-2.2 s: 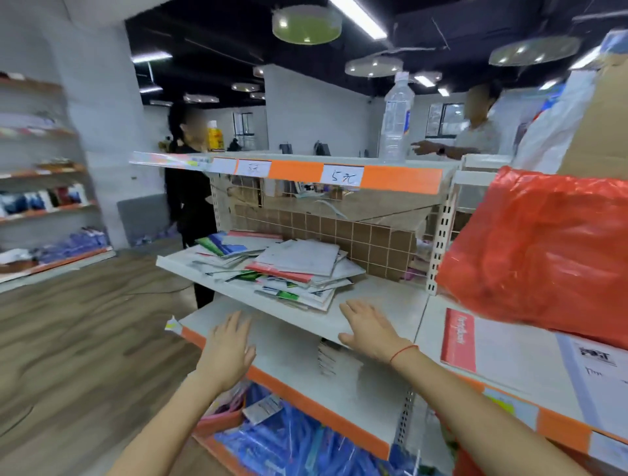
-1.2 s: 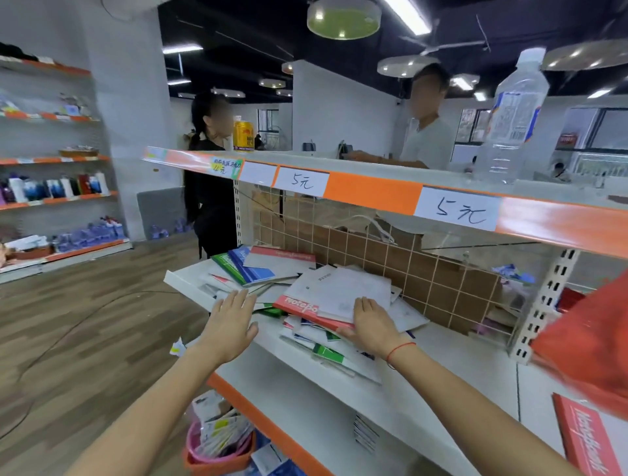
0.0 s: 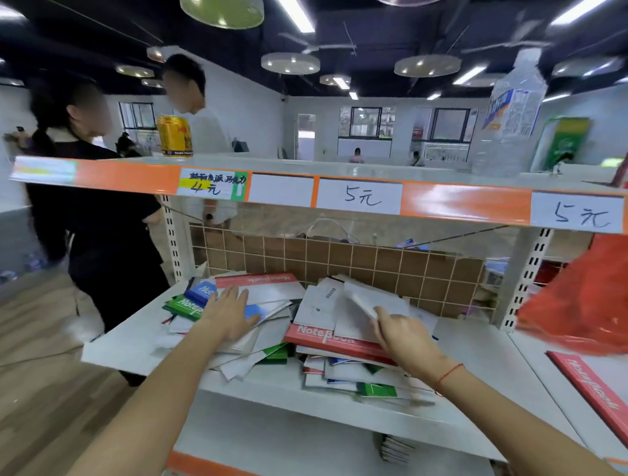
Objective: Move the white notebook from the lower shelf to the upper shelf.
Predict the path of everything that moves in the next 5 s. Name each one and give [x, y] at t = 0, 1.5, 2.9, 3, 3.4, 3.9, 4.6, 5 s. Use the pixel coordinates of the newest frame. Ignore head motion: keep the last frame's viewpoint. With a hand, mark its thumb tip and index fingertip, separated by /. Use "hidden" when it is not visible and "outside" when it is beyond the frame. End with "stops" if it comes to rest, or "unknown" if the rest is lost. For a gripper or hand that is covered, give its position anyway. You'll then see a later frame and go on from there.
red-banded white notebook: [260, 288] [261, 309] [247, 299] [251, 293] [335, 277] [550, 331] outside outside
white notebook with purple sky cover: [378, 302] [360, 302] [373, 312] [385, 303] [470, 311] outside outside outside
left hand: [258, 312]/[245, 286] [238, 346]/[252, 309] [237, 322]/[252, 290] [241, 318]/[256, 282] [310, 300]/[336, 264] [505, 369]/[535, 333] outside outside
right hand: [375, 316]/[383, 323] [353, 342]/[371, 296] [400, 377]/[375, 331] [413, 362]/[384, 320] [498, 359]/[463, 316] outside outside outside

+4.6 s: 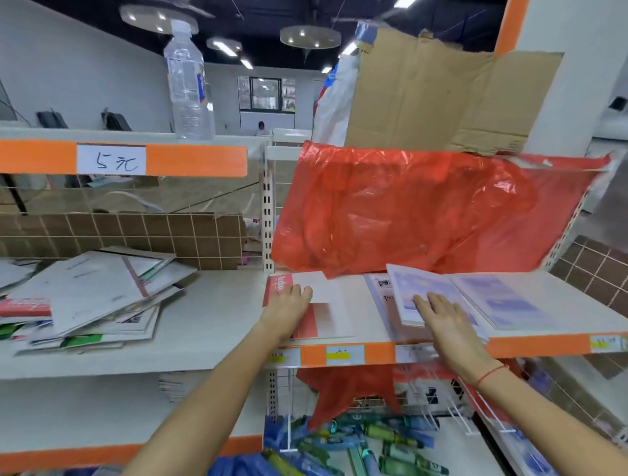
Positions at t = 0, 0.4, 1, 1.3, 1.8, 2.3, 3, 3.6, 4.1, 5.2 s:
red-banded white notebook: [299, 289] [312, 294] [316, 309] [317, 309] [318, 309] [303, 304] stops
white notebook with purple sky cover: [432, 297] [434, 294] [434, 303] [436, 304] [437, 306] [452, 306] [516, 285] [511, 297] [509, 297] [516, 297]
left hand: [283, 304]/[301, 288] [299, 306]/[315, 293] [321, 339]/[320, 319] [323, 336]/[319, 318] [323, 336]/[321, 317] [336, 299]/[328, 284] [404, 281]/[391, 270] [409, 285]/[394, 274] [406, 282]/[391, 270] [396, 290]/[380, 275]
right hand: [461, 355]/[426, 307] [472, 350]/[433, 307] [467, 357]/[431, 316] [467, 356]/[433, 316] [471, 362]/[435, 319] [483, 360]/[449, 316] [551, 330]/[518, 301] [519, 327]/[494, 301] [518, 325]/[493, 300] [462, 306]/[448, 278]

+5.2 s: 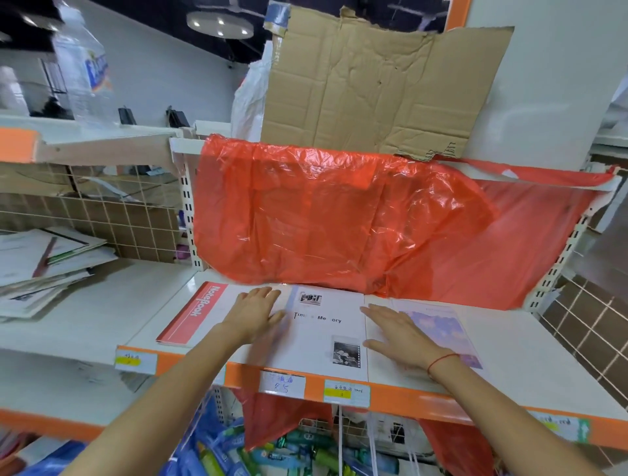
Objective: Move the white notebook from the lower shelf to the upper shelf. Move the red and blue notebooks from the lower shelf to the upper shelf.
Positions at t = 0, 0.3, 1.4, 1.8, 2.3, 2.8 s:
white notebook with thin maroon spine: [22, 255] [22, 255] [22, 255] [22, 255] [10, 257] outside
left hand: [284, 307]/[279, 288] [213, 309]/[207, 288] outside outside outside outside
right hand: [362, 338]/[360, 302] [294, 328]/[290, 292] outside outside outside outside

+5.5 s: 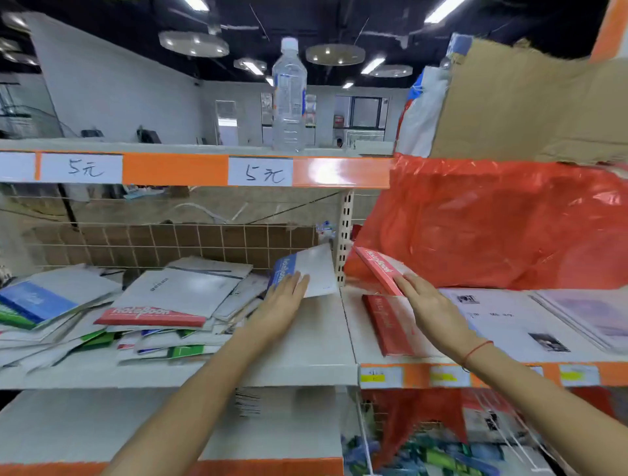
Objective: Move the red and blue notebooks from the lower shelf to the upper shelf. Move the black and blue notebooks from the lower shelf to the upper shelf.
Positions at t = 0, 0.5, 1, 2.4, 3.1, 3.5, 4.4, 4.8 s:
blue-banded white notebook: [303, 272] [391, 303] [404, 317] [379, 342] hidden hidden hidden hidden
red-banded white notebook: [392, 272] [476, 283] [482, 296] [397, 319] stops
left hand: [314, 290]/[318, 270] [375, 321]/[397, 295] [394, 337]/[411, 317] [331, 319]/[323, 298] [342, 317]/[334, 295] [332, 315]/[323, 293] [92, 325]/[85, 295] [68, 325]/[60, 297]
right hand: [434, 322]/[402, 281] [529, 312]/[496, 291] [546, 344]/[505, 302] [408, 340]/[389, 322] [410, 348]/[395, 339] [396, 339]/[386, 326] [200, 324]/[191, 288] [204, 322]/[200, 303]

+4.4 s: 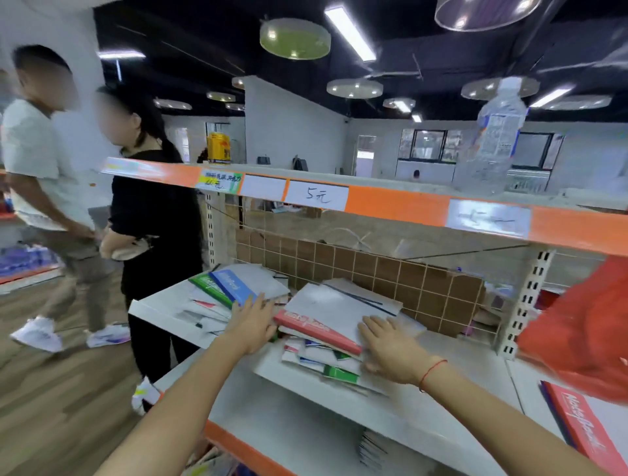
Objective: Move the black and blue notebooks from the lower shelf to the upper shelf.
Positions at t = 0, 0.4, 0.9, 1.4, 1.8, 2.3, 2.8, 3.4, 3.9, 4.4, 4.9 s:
black-banded white notebook: [339, 309] [338, 312] [355, 320] [356, 289] [353, 313] [354, 324] [362, 331] [510, 356] outside hidden outside
blue-banded white notebook: [247, 283] [247, 283] [250, 284] [247, 286] [245, 290] [239, 297] [236, 295] [358, 290] outside outside outside
left hand: [275, 322]/[273, 295] [255, 315]/[253, 291] [256, 315]/[250, 303] [251, 317]/[247, 304] [250, 318]/[248, 304] [250, 319]/[246, 303] [228, 319]/[242, 291] [332, 319]/[360, 284] outside outside outside
right hand: [362, 355]/[357, 315] [362, 353]/[358, 331] [386, 387]/[375, 372] [387, 306]/[375, 291] [361, 332]/[377, 346] [344, 375]/[357, 354] [356, 377]/[354, 336] [555, 443]/[509, 372] outside unknown

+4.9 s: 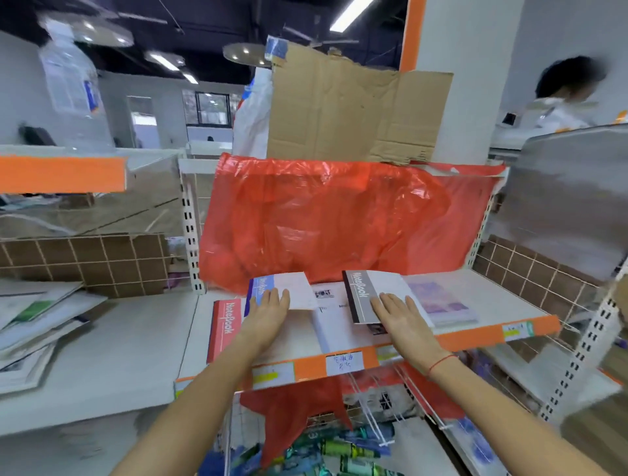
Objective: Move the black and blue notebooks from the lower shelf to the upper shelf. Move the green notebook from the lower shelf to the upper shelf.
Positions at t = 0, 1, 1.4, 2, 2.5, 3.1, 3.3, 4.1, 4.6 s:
black-banded white notebook: [385, 297] [342, 299] [321, 301] [256, 314] [255, 321] [251, 325] stops
blue-banded white notebook: [281, 293] [248, 326] [244, 325] [216, 343] [216, 343] hidden hidden hidden hidden
left hand: [262, 311]/[281, 284] [246, 356]/[246, 333] [248, 356]/[247, 330] [181, 321]/[175, 302] [172, 318]/[166, 299] [161, 323]/[156, 301] [160, 324]/[155, 303] [41, 369]/[28, 339] outside
right hand: [413, 348]/[382, 303] [378, 341]/[346, 310] [356, 344]/[324, 313] [264, 332]/[244, 311] [253, 353]/[236, 326] [248, 354]/[231, 330] [250, 353]/[229, 332] [165, 337]/[159, 309] outside

